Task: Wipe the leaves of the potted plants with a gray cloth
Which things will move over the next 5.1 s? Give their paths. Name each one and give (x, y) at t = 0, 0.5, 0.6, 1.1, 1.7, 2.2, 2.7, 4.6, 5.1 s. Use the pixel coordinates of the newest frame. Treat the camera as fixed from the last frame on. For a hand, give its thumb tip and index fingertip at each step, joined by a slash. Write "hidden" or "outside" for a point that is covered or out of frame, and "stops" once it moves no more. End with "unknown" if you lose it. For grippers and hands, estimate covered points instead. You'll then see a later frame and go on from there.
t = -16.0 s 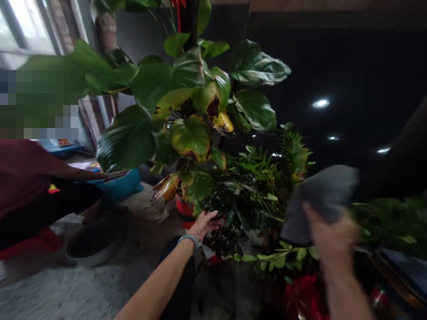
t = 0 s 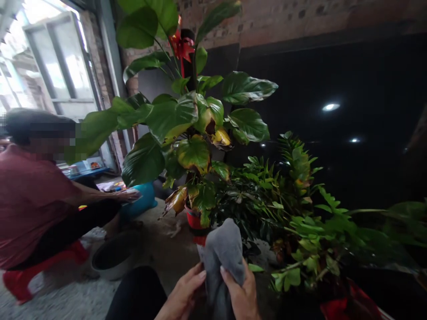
gray cloth: (223, 263) (194, 246) (193, 228) (189, 240) (182, 213) (191, 217) (196, 246) (286, 213) (274, 273)
left hand: (207, 268)/(211, 260) (197, 236)/(192, 231) (197, 214)/(191, 208) (195, 228)/(196, 219) (189, 205)/(189, 198) (197, 211)/(199, 202) (197, 248)/(206, 233) (301, 204)/(295, 192) (275, 269)/(283, 261)
right hand: (220, 269)/(224, 258) (242, 230)/(247, 225) (240, 227)/(242, 229) (241, 237)/(235, 246) (251, 235)/(249, 252) (252, 238)/(247, 248) (251, 244)/(248, 249) (306, 242)/(307, 245) (314, 251)/(308, 250)

